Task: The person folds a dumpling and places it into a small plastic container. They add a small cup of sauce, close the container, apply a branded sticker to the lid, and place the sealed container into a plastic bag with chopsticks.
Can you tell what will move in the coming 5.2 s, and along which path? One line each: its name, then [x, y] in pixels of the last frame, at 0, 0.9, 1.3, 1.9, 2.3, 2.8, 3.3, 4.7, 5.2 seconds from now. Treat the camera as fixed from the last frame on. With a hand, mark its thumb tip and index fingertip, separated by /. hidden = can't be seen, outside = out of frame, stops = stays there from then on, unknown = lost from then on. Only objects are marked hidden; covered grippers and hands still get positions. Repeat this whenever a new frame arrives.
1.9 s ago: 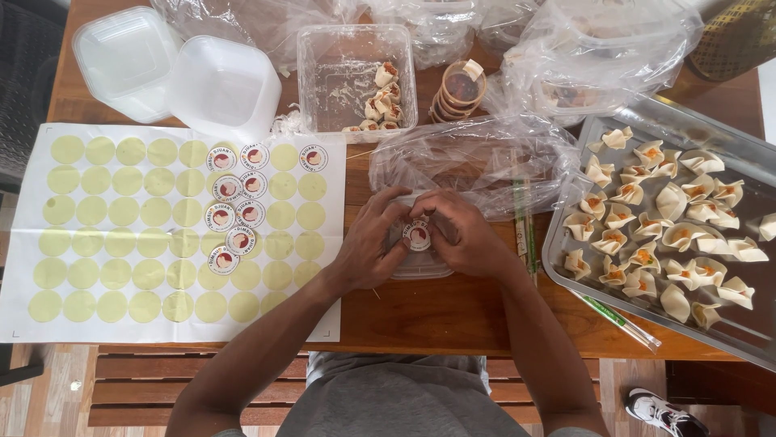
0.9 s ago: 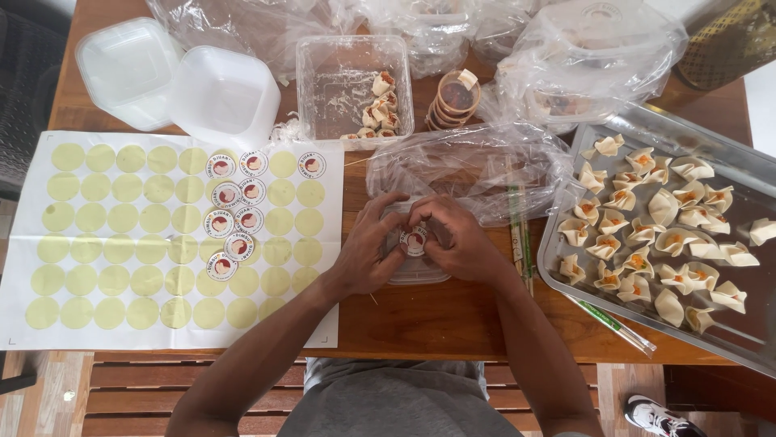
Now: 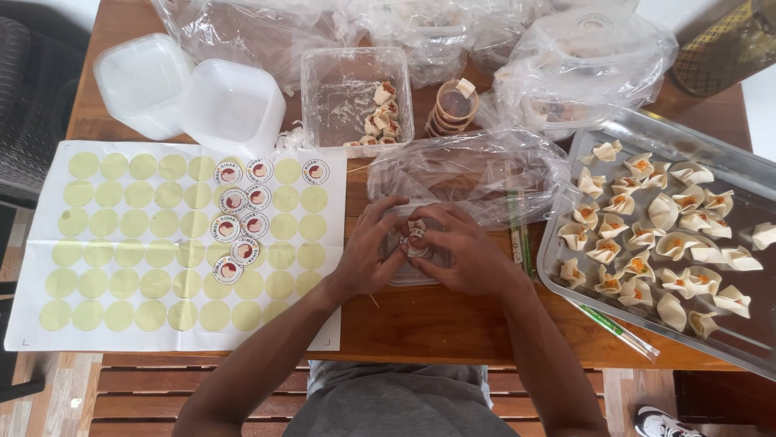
clear lidded plastic container with round sticker: [416, 245] [469, 281] [443, 233] [417, 209] [421, 211] [421, 211] [421, 215] [420, 221] [427, 230]
clear plastic bag: [468, 177] [461, 180] [438, 233] [425, 214] [429, 216] stops
chopsticks in green-printed wrapper: [514, 228] [514, 228] [514, 228] [514, 228] [514, 228] [514, 228] [514, 228] [550, 199] [530, 173]
left hand: [404, 246]/[409, 235] [430, 217]/[437, 193] [420, 247]/[415, 209] [422, 257]/[391, 171] [425, 251]/[396, 173] [425, 250]/[395, 174] [425, 253]/[395, 176] [425, 257]/[395, 179] [431, 264]/[402, 191]
right hand: [411, 264]/[416, 250] [459, 340]/[482, 277] [441, 279]/[453, 220] [415, 253]/[414, 198] [422, 225]/[420, 203] [409, 217]/[417, 199] [410, 222]/[415, 193] [547, 197]/[549, 202] [518, 202]/[519, 166]

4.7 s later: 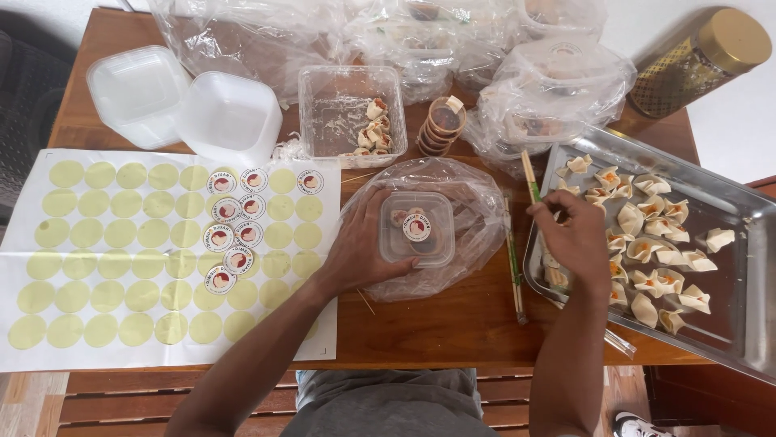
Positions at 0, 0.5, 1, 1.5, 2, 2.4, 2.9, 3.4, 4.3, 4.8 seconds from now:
chopsticks in green-printed wrapper: [537, 206] [525, 178] [406, 206] [425, 190] [419, 182] [434, 194] stops
left hand: [422, 264]/[391, 191] [426, 271]/[398, 202] [429, 273]/[397, 200] [427, 269]/[368, 183] [423, 266]/[385, 182] [423, 265]/[401, 198] [374, 220]/[348, 176] [344, 189]/[339, 179] [382, 223]/[361, 174] [358, 191]/[364, 194]
right hand: [531, 207]/[533, 211] [509, 208]/[508, 177] [410, 207]/[397, 198] [445, 190]/[432, 183] [431, 202]/[425, 188] [410, 213]/[411, 201] [411, 214]/[413, 202] [410, 218]/[412, 192] [406, 226]/[403, 196] [395, 227]/[401, 197]

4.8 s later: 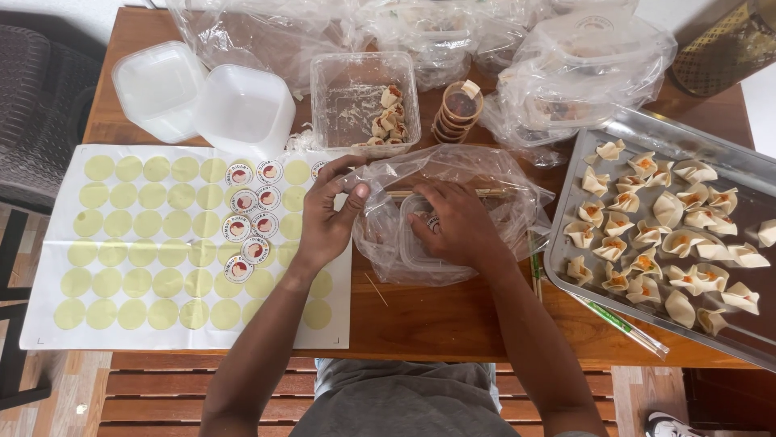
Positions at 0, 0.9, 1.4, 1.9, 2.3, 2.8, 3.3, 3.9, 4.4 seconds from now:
clear lidded plastic container with round sticker: [434, 234] [436, 235] [451, 248] [448, 249] [447, 248] [427, 234] [427, 235] [438, 236] [438, 233]
clear plastic bag: [449, 214] [449, 224] [459, 225] [470, 234] [488, 231] [462, 216] [422, 221] [438, 218] [441, 215]
left hand: [364, 184]/[371, 187] [388, 263]/[374, 140] [439, 229]/[434, 205] [452, 259]/[445, 223] [451, 263]/[451, 220] [432, 244]/[424, 213] [397, 209]/[394, 196] [435, 268]/[412, 189] [432, 267]/[413, 186]
right hand: [405, 220]/[412, 189] [424, 229]/[422, 191] [432, 244]/[425, 216] [542, 232]/[539, 207] [641, 171]/[672, 150] [466, 199]/[460, 179] [425, 236]/[434, 197] [452, 206]/[453, 198] [465, 200]/[458, 186]

